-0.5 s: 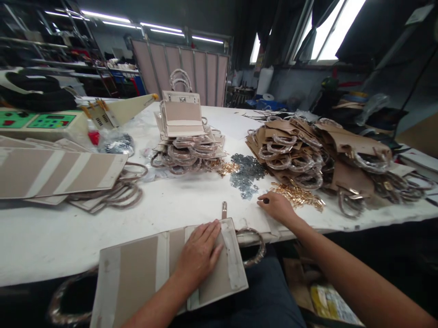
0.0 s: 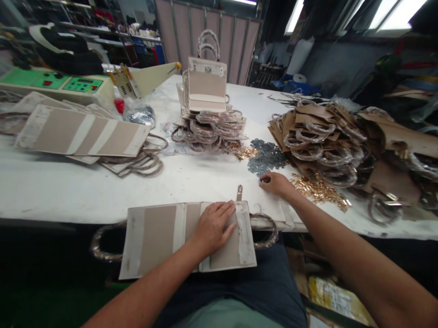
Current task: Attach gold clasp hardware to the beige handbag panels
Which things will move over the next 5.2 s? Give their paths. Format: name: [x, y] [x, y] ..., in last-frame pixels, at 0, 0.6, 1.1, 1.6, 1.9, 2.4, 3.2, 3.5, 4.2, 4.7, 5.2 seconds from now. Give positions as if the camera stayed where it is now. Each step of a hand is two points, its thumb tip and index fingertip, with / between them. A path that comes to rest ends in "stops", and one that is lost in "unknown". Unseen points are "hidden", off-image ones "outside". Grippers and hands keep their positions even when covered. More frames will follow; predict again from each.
dark hand tool with wrapped tip: [266, 179] [254, 223] [252, 227] [254, 228] [253, 228] [257, 227] [291, 193] [288, 181] [251, 203] stops
dark square metal backing plate: [261, 180] [242, 232] stops
small silver backing plate: hidden hidden hidden hidden hidden hidden hidden [284, 183] [238, 207] stops
left hand: [233, 225]/[236, 207] [236, 227]/[238, 209] [236, 227]/[239, 209] [239, 231]/[239, 209] [241, 231]/[240, 208] [241, 231]/[240, 207] [236, 227]/[238, 206] [235, 228]/[237, 206] [239, 233]/[237, 207] stops
right hand: [262, 184]/[260, 181] [245, 231]/[243, 233] [246, 230]/[243, 230] [247, 230]/[245, 230] [247, 229]/[246, 228] [249, 230]/[250, 226] [283, 194]/[281, 191] [286, 186]/[282, 181] [240, 208]/[238, 206] [243, 210]/[241, 211] [243, 211]/[242, 213]

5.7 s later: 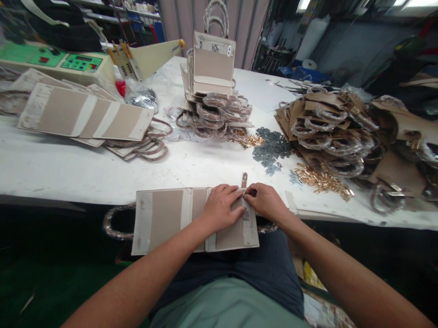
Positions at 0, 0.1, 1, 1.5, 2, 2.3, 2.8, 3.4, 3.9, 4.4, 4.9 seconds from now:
dark hand tool with wrapped tip: [253, 192] [254, 192] [266, 179] [255, 177] [248, 178] [253, 180] [261, 176] [260, 181] [259, 181] [265, 179] [279, 194]
left hand: [243, 207]/[245, 193] [241, 198]/[243, 196] [242, 194]/[244, 194] [241, 194]/[240, 188] unknown
right hand: [247, 195]/[246, 196] [246, 195]/[246, 197] [276, 156]/[275, 173] [243, 167]/[250, 181] [232, 171]/[242, 183] [244, 169]/[254, 183] [248, 169]/[255, 183] [252, 169]/[259, 184] [247, 170]/[252, 183] [254, 167]/[259, 180] [274, 177]/[279, 190]

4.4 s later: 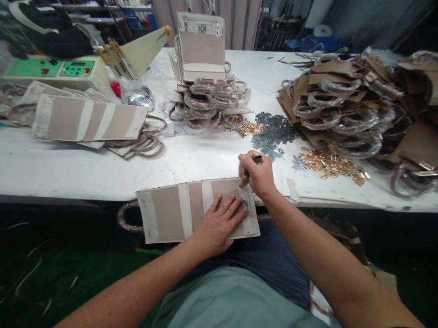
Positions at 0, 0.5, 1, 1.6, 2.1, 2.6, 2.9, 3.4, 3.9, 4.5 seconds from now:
beige handbag panel with handles: [197, 210] [196, 208] [196, 208] [195, 207] [195, 208] [196, 207] [196, 208] [187, 215] [189, 270] [258, 220]
dark hand tool with wrapped tip: [253, 168] [268, 183] [259, 183] [251, 187] [231, 188] [256, 184] [260, 186] [314, 237] hidden hidden
right hand: [240, 156]/[248, 169] [261, 164]/[269, 178] [261, 162]/[267, 176] [246, 172]/[252, 185] [215, 182]/[228, 193] [240, 177]/[250, 191] [240, 176]/[249, 191] [305, 213]/[308, 231] [300, 205]/[305, 140] [331, 158]/[305, 164]

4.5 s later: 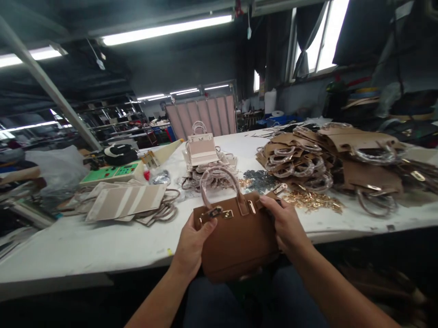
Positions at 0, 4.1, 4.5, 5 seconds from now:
beige handbag panel with handles: [238, 237] [232, 270] [246, 260] [242, 240]
left hand: [216, 219]/[212, 207] [240, 243]/[239, 252] [222, 222]/[236, 230] [229, 228]/[225, 223]

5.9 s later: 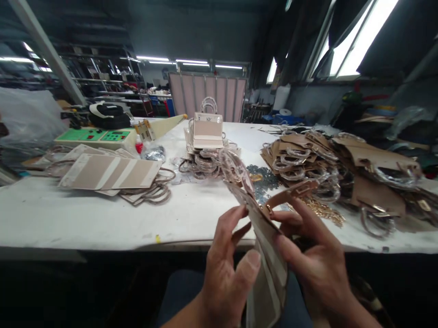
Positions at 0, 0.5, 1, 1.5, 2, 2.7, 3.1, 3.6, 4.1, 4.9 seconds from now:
beige handbag panel with handles: [266, 260] [289, 297] [264, 257] [270, 255] [276, 252] [271, 248] [272, 250] [272, 253] [276, 260] [285, 262]
dark hand tool with wrapped tip: hidden hidden hidden hidden [250, 221] [248, 227] [240, 224] [239, 229] [238, 238] [284, 247]
dark square metal backing plate: hidden [242, 241] [235, 245] [237, 246] [239, 242] [238, 243] [237, 244] [237, 243] [238, 250] [239, 243]
small silver backing plate: hidden hidden [227, 265] [231, 262] [235, 260] [233, 257] [233, 259] [232, 262] [233, 269] [239, 265]
left hand: [249, 249]/[241, 209] [226, 253]/[226, 215] [234, 251]/[238, 256] [236, 250]/[240, 256] [239, 244]/[242, 248] [238, 243]/[241, 249] [238, 245]/[241, 249] [237, 246]/[240, 251] [238, 249]/[240, 251] [235, 251]/[236, 251]
right hand: [274, 232]/[281, 198] [287, 220]/[271, 189] [253, 225]/[239, 213] [248, 222]/[242, 219] [252, 209]/[253, 216] [257, 210]/[264, 227] [230, 216]/[241, 231] [229, 221]/[240, 238] [231, 226]/[240, 243] [246, 228]/[246, 229]

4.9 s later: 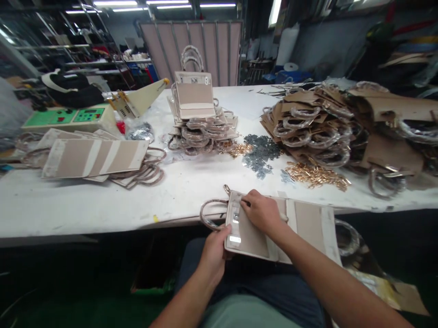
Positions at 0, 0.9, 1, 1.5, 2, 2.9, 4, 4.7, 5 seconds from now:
beige handbag panel with handles: [282, 231] [275, 226] [274, 225] [271, 224] [269, 225] [269, 228] [262, 224] stops
dark hand tool with wrapped tip: [282, 217] [279, 214] [278, 214] [276, 217] [274, 218] [276, 214] [266, 174] [271, 174] [270, 173]
left hand: [231, 226]/[232, 224] [231, 208]/[236, 200] [231, 206]/[236, 197] [230, 207]/[233, 200] [228, 209]/[232, 199] stops
right hand: [243, 202]/[242, 203] [241, 204]/[242, 207] [240, 202]/[241, 205] [241, 202]/[240, 206] [239, 203]/[238, 204] [239, 202]/[238, 204] [265, 176]/[260, 172] [267, 177]/[265, 178] [261, 176]/[260, 179]

